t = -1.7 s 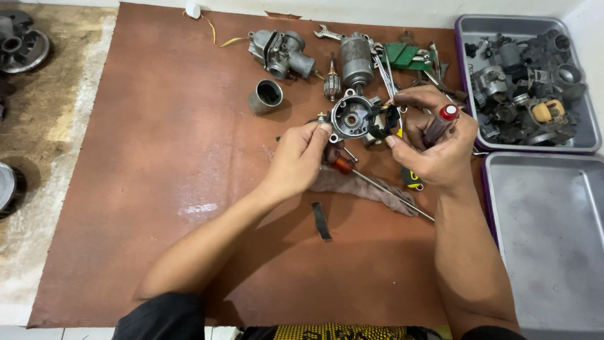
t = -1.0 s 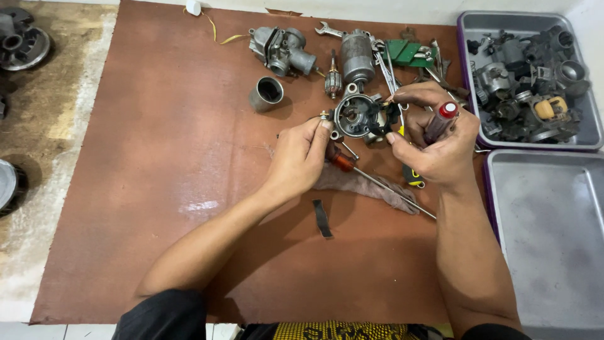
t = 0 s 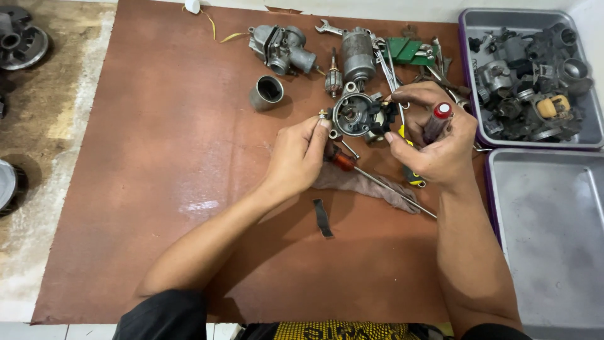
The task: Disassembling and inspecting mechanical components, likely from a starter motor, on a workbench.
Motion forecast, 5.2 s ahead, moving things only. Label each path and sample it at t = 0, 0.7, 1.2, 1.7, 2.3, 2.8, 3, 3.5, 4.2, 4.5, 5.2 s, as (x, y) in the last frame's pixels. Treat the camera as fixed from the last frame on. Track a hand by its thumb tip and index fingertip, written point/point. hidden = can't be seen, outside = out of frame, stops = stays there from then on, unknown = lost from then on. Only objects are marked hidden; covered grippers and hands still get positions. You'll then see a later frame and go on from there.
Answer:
silver starter motor end housing: (352, 112) (352, 114) (355, 116) (353, 118) (348, 111) (345, 111) (345, 110) (344, 110) (341, 107) (349, 114) (357, 123)
black brush holder ring: (380, 117) (380, 118) (381, 120) (382, 136) (361, 148) (362, 149) (370, 154) (367, 163) hidden hidden hidden
clear red-capped tester screwdriver: (436, 124) (434, 128) (435, 125) (413, 126) (380, 137) (374, 137) (381, 139) (388, 147) (343, 187) (349, 186) (349, 186)
left hand: (323, 124)/(326, 149) (323, 124)/(324, 150) (330, 130)/(328, 132) (325, 130)/(324, 135) (319, 121)/(321, 134) (319, 120)/(315, 139) (319, 118)/(315, 138) (318, 117)/(314, 138) (315, 117)/(313, 139) (323, 123)/(319, 142) (335, 141)/(336, 126)
right hand: (393, 138)/(399, 99) (381, 132)/(393, 115) (387, 130)/(393, 101) (397, 145)/(394, 122) (373, 165)/(366, 138) (372, 161)/(370, 137) (384, 165)/(382, 144) (387, 164)/(391, 154) (351, 195)/(365, 181) (351, 148)/(376, 81) (326, 152)/(357, 101)

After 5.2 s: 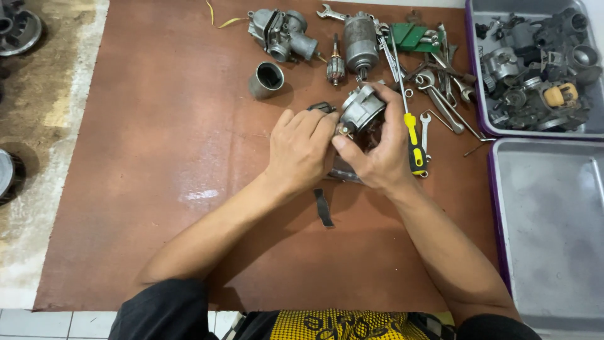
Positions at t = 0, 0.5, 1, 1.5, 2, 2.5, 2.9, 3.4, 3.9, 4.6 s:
silver starter motor end housing: (361, 110) (366, 118) (363, 112) (363, 110) (356, 106) (354, 106) (357, 112) (354, 108) (352, 117) (362, 123)
left hand: (338, 128)/(339, 112) (342, 139)/(344, 121) (336, 125)/(339, 122) (338, 125)/(340, 124) (328, 116)/(332, 140) (330, 114)/(337, 141) (324, 111)/(339, 134) (323, 107)/(337, 103) (328, 109)/(336, 97) (339, 120)/(343, 113)
right hand: (328, 140)/(362, 87) (332, 145)/(367, 94) (350, 136)/(367, 91) (340, 131)/(366, 93) (335, 133)/(363, 82) (337, 131)/(364, 85) (338, 139)/(370, 89) (369, 133)/(375, 102) (363, 141)/(374, 87) (349, 142)/(375, 98)

